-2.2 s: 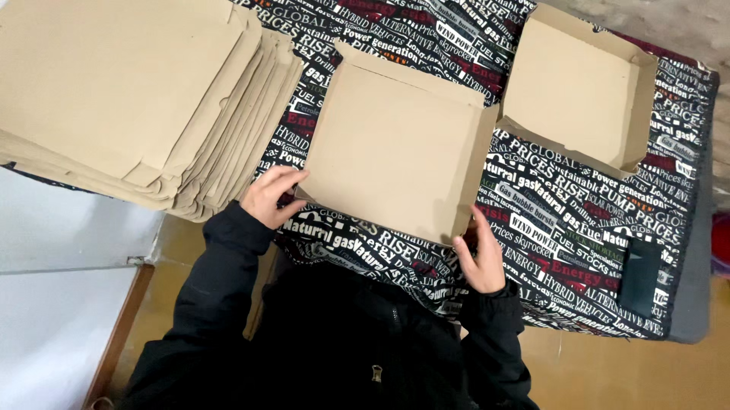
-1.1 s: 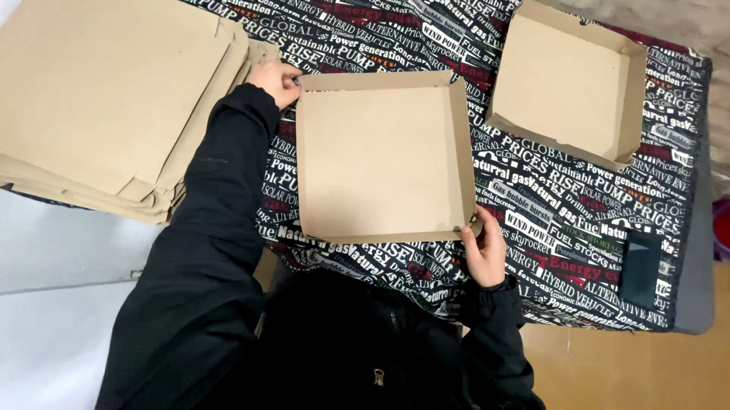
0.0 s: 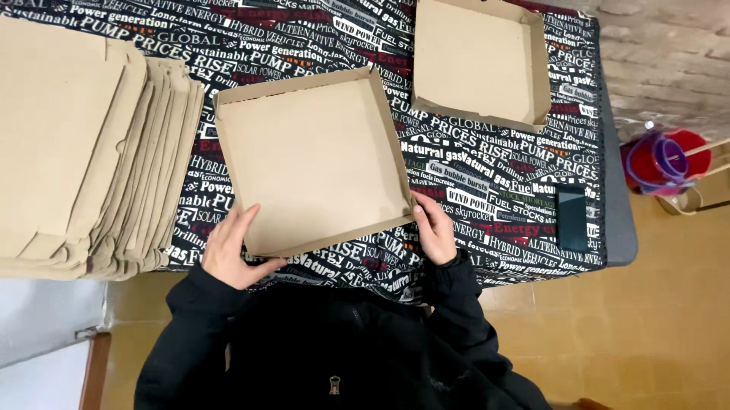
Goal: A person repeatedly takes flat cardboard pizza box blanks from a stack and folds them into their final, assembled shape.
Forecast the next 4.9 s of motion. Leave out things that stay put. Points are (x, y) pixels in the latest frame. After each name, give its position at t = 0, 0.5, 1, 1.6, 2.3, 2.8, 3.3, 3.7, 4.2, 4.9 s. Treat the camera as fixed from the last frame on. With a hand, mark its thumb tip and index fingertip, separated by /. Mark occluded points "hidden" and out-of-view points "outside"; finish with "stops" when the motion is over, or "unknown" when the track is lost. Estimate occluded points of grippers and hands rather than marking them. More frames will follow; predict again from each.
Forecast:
cardboard pizza box base: (313, 162) (323, 156) (328, 157) (326, 127) (363, 145) (363, 140) hidden hidden hidden hidden
cardboard pizza box lid: (479, 63) (479, 63) (482, 62) (519, 84) (510, 97) (470, 99) (388, 143) (391, 139) (390, 144) (386, 135)
left hand: (285, 265)/(258, 204) (282, 240)/(266, 231) (274, 240)/(257, 240) (269, 226)/(251, 233) (298, 218)/(283, 219) (310, 212)/(296, 213) (328, 222)/(319, 186) (301, 227)/(295, 191) (332, 60)/(313, 62) (320, 53)/(309, 48)
right hand: (416, 207)/(410, 192) (416, 197)/(414, 195) (496, 110)/(480, 133) (546, 164)/(542, 166) (499, 178)/(531, 157) (446, 198)/(468, 176) (360, 228)/(362, 196) (362, 224)/(358, 197) (430, 211)/(453, 191) (447, 218)/(457, 191)

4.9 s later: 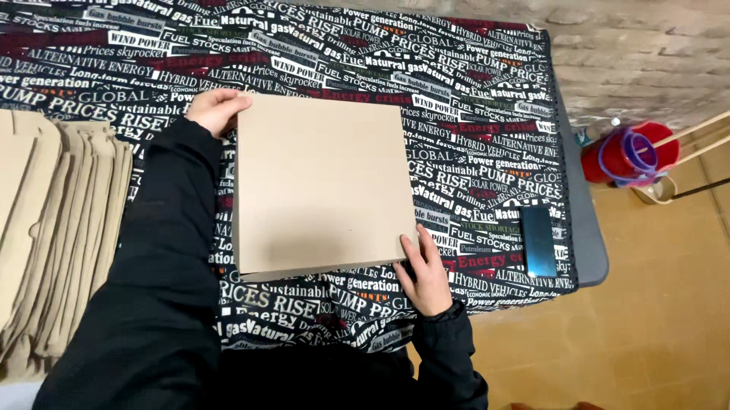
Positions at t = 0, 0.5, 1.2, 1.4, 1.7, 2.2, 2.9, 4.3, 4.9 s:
cardboard pizza box lid: (324, 182) (323, 179) (398, 100) (425, 74) (441, 61) (435, 61) stops
cardboard pizza box base: (14, 205) (14, 205) (14, 205) (14, 205) (14, 205) (14, 205) outside (303, 196) (302, 220)
left hand: (250, 99)/(241, 94) (285, 264)/(280, 208) (358, 174)/(360, 134) (389, 141)/(391, 102) (408, 126)/(409, 79) (250, 209)/(239, 179) outside (237, 352)/(230, 334) (199, 342)/(193, 302)
right hand: (397, 264)/(402, 236) (396, 253)/(402, 229) (408, 251)/(418, 234) (403, 252)/(405, 236) (395, 252)/(399, 233) (393, 254)/(396, 237) (394, 250)/(397, 234) (299, 317)/(303, 305) (349, 142)/(348, 128)

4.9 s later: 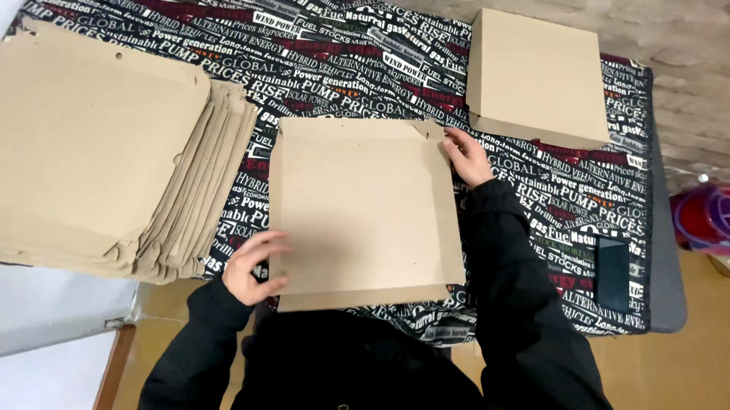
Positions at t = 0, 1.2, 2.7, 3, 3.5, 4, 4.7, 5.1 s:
cardboard pizza box base: (365, 212) (355, 208) (361, 227) (361, 219) (349, 123) (365, 110) (364, 97) (388, 82)
left hand: (293, 284)/(291, 249) (258, 104)/(275, 119) (300, 140)/(295, 140) (293, 133)/(301, 122) (244, 107)/(248, 108) (278, 138)/(264, 137) (157, 224)/(135, 214) (155, 228)/(133, 214)
right hand: (446, 139)/(447, 127) (440, 127)/(429, 130) (439, 128)/(420, 128) (456, 123)/(433, 121) (541, 118)/(524, 111) (453, 132)/(450, 124) (402, 162)/(400, 152) (419, 149)/(419, 136)

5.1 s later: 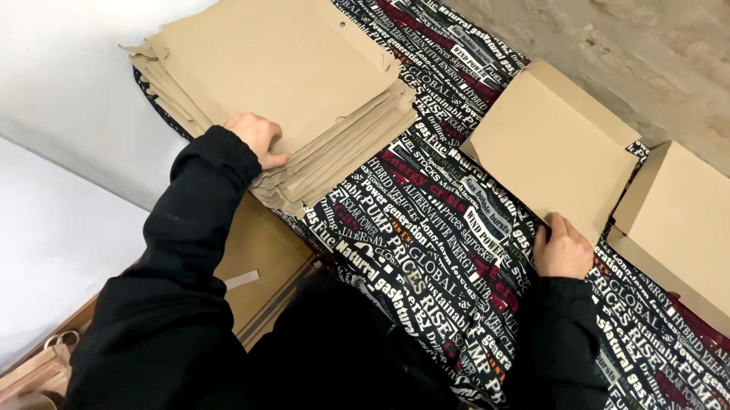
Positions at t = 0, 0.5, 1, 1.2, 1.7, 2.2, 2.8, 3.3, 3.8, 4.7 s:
cardboard pizza box lid: (271, 71) (280, 68) (334, 152) (316, 156) (315, 150) (324, 144) (332, 145) (441, 242) (434, 250) (488, 172)
left hand: (286, 160)/(277, 140) (278, 147)/(290, 143) (241, 178)/(250, 186) (211, 155)/(216, 154) (309, 280)/(309, 261) (317, 260)/(307, 262) (304, 251)/(302, 249) (318, 299)/(318, 298) (314, 291)/(312, 291) (346, 163)/(354, 159)
right hand: (542, 229)/(550, 216) (533, 219)/(549, 205) (441, 254)/(451, 220) (414, 259)/(410, 235) (364, 243)/(362, 238) (347, 235)/(347, 231) (462, 200)/(472, 184) (603, 225)/(571, 200) (593, 222)/(571, 201) (655, 267)/(630, 218)

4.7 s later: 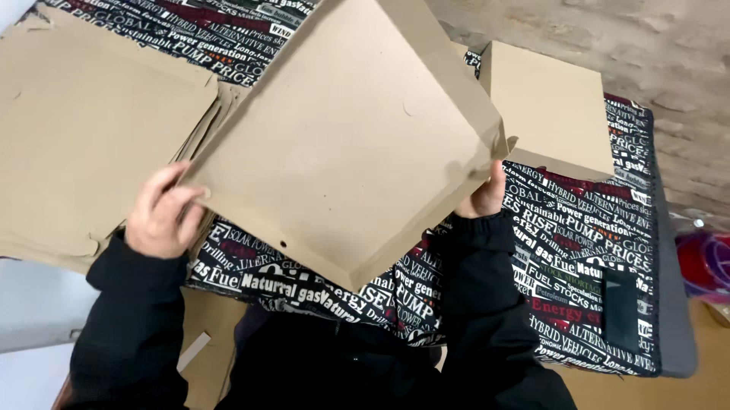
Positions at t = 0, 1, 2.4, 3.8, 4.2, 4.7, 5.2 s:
cardboard pizza box base: (459, 55) hidden (366, 78) (379, 135) (340, 148) hidden hidden
cardboard pizza box lid: (348, 137) (386, 137) (526, 85) (535, 109) (407, 120) (395, 142) (395, 141)
left hand: (194, 197)/(198, 190) (249, 151)/(244, 134) (346, 167)/(342, 124) (313, 188)/(303, 182) (329, 205)/(325, 198) (326, 201)/(306, 150) (329, 209)/(320, 161)
right hand: (498, 162)/(466, 128) (546, 143)/(530, 121) (639, 159)/(630, 131) (577, 138)/(636, 129) (369, 162)/(380, 117) (326, 213)/(319, 175) (360, 218)/(371, 164)

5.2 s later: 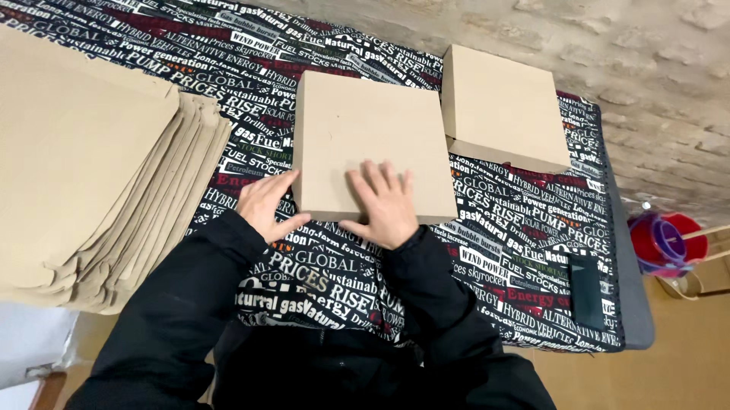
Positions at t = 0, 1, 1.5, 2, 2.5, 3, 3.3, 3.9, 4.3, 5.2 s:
cardboard pizza box lid: (372, 146) (377, 129) (389, 66) (392, 79) stops
cardboard pizza box blank: (68, 148) (68, 148) (68, 148) (68, 148) (12, 141) (215, 160) (270, 194) stops
left hand: (309, 217)/(297, 170) (304, 68)/(296, 55) (326, 123)/(322, 121) (202, 227)/(198, 216) (67, 238)/(70, 230) (232, 272)/(242, 260) (282, 328)/(278, 291) (281, 320)/(274, 312) (288, 292)/(279, 297) (252, 306)/(244, 309)
right hand: (341, 224)/(349, 170) (409, 206)/(420, 172) (418, 137)/(426, 110) (399, 179)/(401, 157) (401, 186)/(401, 167) (400, 186)/(419, 153) (380, 209)/(376, 200) (380, 207)/(382, 201) (380, 208)/(381, 204) (411, 189)/(402, 160)

